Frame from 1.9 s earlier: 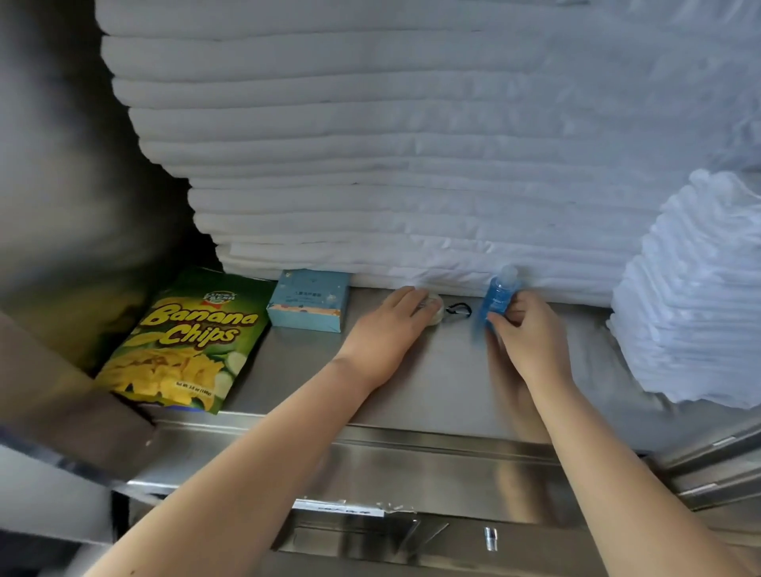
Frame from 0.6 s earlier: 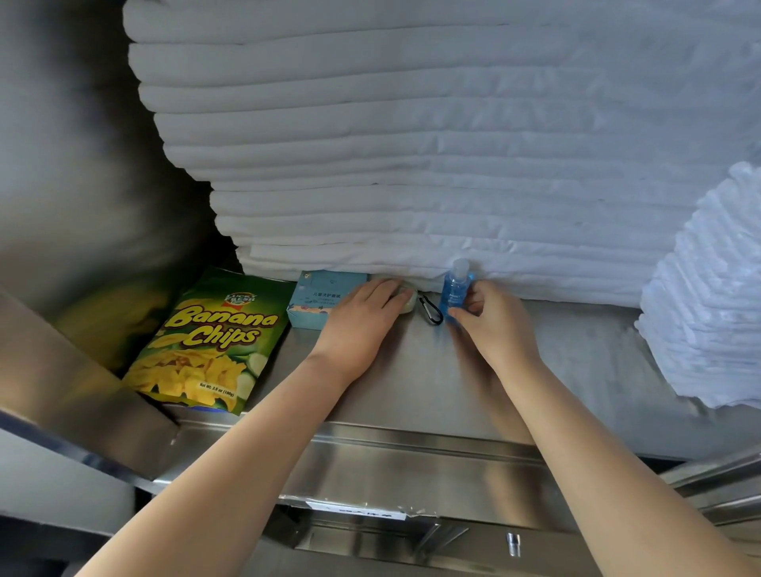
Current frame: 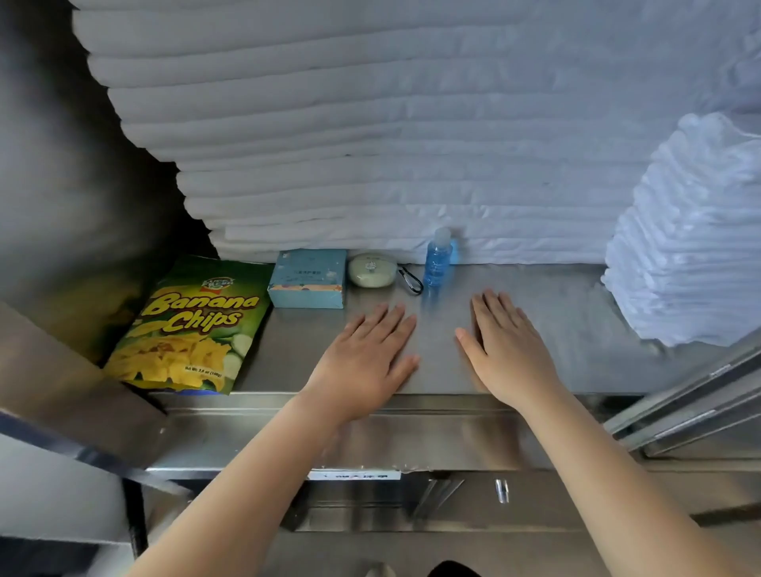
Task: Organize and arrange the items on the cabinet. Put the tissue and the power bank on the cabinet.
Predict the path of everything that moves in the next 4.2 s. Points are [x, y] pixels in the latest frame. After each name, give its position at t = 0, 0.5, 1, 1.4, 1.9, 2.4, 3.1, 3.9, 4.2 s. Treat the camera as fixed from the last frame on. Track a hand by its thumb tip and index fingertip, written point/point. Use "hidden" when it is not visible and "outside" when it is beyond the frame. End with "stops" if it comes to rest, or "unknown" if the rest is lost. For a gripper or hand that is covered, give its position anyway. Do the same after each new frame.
left hand: [413, 350]/[412, 307] [431, 399]/[409, 348] outside unknown
right hand: [459, 325]/[477, 291] [479, 388]/[489, 339] outside unknown

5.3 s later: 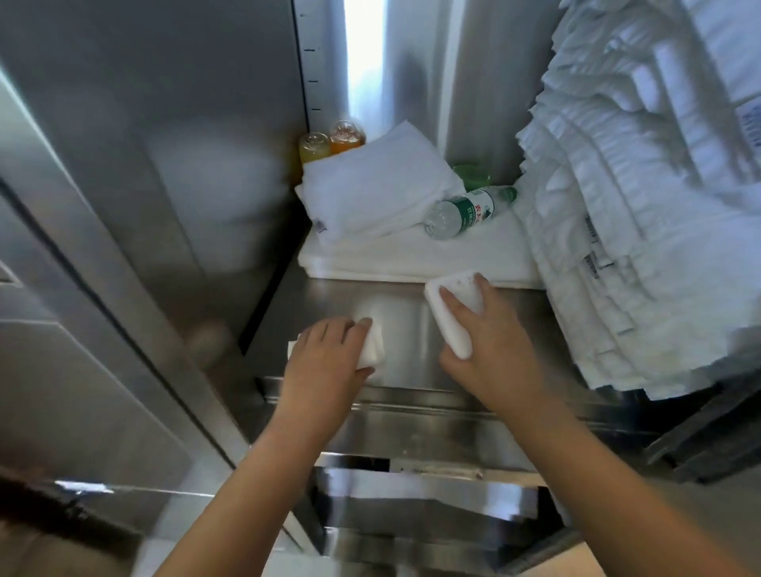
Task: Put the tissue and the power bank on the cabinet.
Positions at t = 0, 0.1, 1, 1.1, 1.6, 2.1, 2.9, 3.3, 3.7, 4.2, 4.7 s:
white tissue roll: [342, 346] [338, 378] hidden hidden hidden hidden hidden hidden hidden hidden hidden
white power bank: [460, 312] [447, 342] hidden hidden hidden hidden hidden hidden hidden hidden hidden
left hand: [367, 375]/[365, 324] [363, 411]/[357, 355] unknown
right hand: [444, 351]/[443, 290] [435, 388]/[430, 321] unknown

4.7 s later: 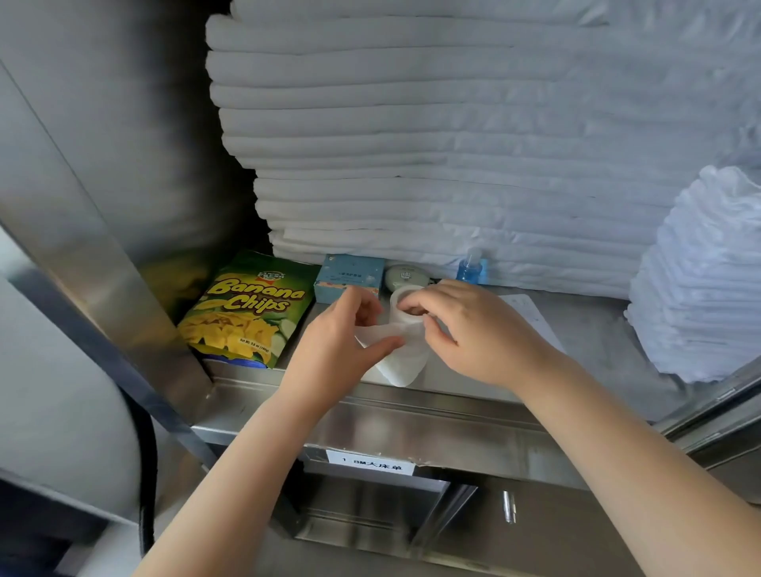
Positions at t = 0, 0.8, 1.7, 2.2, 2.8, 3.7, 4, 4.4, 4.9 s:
white tissue roll: [404, 337] [399, 340] [399, 341] [402, 338] [402, 335] [404, 327] [408, 318] [410, 317] [414, 312]
white power bank: [528, 324] [528, 324] [528, 324] [528, 324] [528, 324] [528, 324] [528, 324] [528, 324] [512, 322]
left hand: [398, 342]/[377, 315] [377, 328]/[372, 323] [393, 319]/[397, 307] [398, 319]/[403, 304] [399, 320]/[399, 308] [418, 318]/[405, 306] [412, 313]/[403, 305] [400, 304]/[409, 299] [409, 302]/[414, 300]
right hand: [428, 317]/[404, 308] [414, 330]/[429, 327] [398, 339]/[409, 323] [418, 324]/[418, 321] [409, 325]/[410, 320] [411, 330]/[420, 308] [402, 332]/[425, 269] [401, 338]/[411, 292] [489, 357]/[525, 309]

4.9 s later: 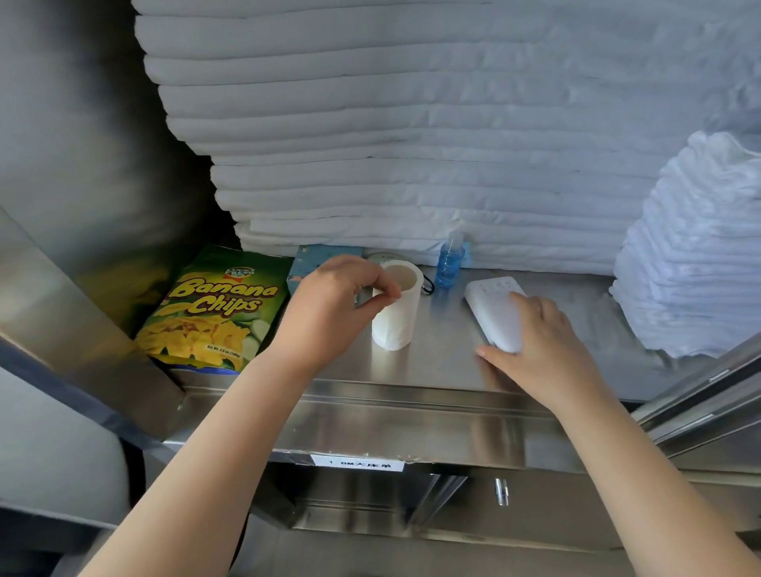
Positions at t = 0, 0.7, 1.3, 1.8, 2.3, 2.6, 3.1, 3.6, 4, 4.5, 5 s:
white tissue roll: [396, 306] [397, 307] [395, 306] [395, 307] [396, 305] [418, 297] [453, 276] [471, 274] [466, 275] [467, 273] [459, 281]
white power bank: [501, 313] [492, 301] [514, 304] [503, 307] [505, 293] [507, 291] [512, 286] [519, 287] stops
left hand: [390, 295]/[395, 293] [393, 295]/[396, 293] [393, 297]/[395, 294] [393, 295]/[395, 293] [391, 295]/[393, 295] [400, 292]/[406, 297] [435, 273]/[447, 278] [467, 266]/[478, 262] [452, 278]/[469, 249] [461, 282]/[473, 249] [442, 328]/[435, 284]
right hand: [477, 345]/[512, 294] [495, 325]/[511, 297] [530, 317]/[534, 280] [484, 322]/[514, 297] [550, 315]/[507, 279] [511, 312]/[507, 278] [511, 308]/[508, 274] [513, 307]/[508, 274] [511, 308]/[508, 277] [513, 310]/[509, 275] [515, 325]/[503, 293]

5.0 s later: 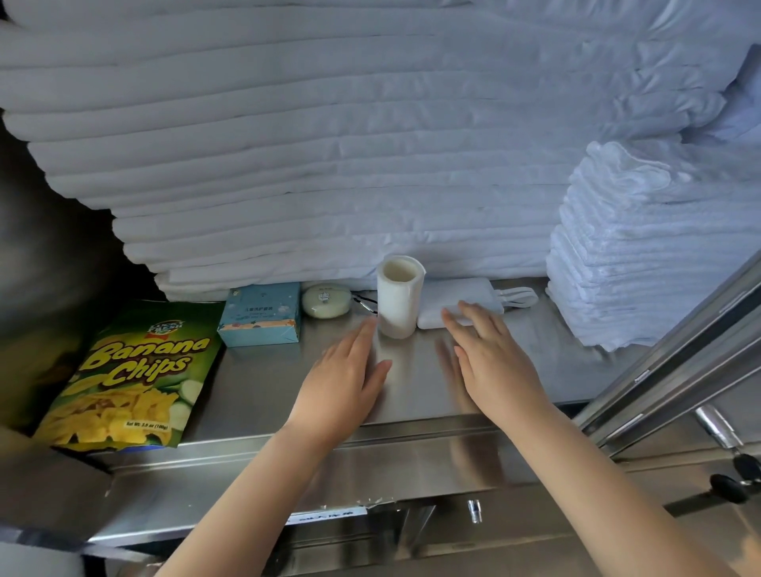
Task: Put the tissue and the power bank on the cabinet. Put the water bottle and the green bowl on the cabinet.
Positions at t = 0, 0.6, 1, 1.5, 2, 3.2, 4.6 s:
left hand: [386, 358]/[374, 312] [390, 366]/[374, 321] [405, 428]/[375, 387] outside unknown
right hand: [459, 343]/[444, 311] [448, 353]/[454, 314] [465, 432]/[468, 376] outside unknown

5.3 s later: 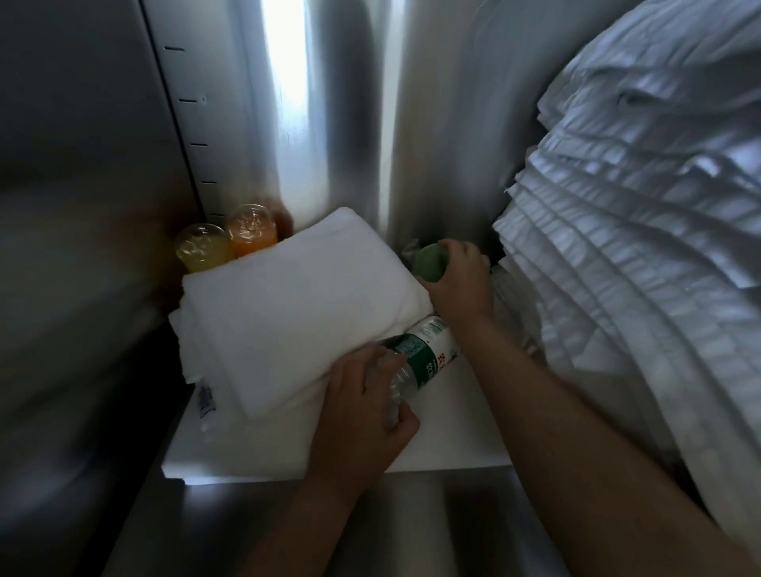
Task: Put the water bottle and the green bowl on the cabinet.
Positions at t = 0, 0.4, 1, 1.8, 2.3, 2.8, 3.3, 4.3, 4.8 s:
water bottle with green label: [419, 355] [416, 356] [395, 376] [400, 384] outside hidden hidden hidden hidden
small green bowl: [434, 262] [449, 254] [476, 372] [474, 440] outside hidden hidden hidden hidden
left hand: [400, 404]/[399, 357] [410, 397]/[396, 354] [382, 439]/[364, 381] [407, 430]/[380, 364] outside unknown
right hand: [410, 276]/[442, 244] [418, 278]/[448, 235] [437, 378]/[480, 322] [434, 444]/[479, 374] outside unknown

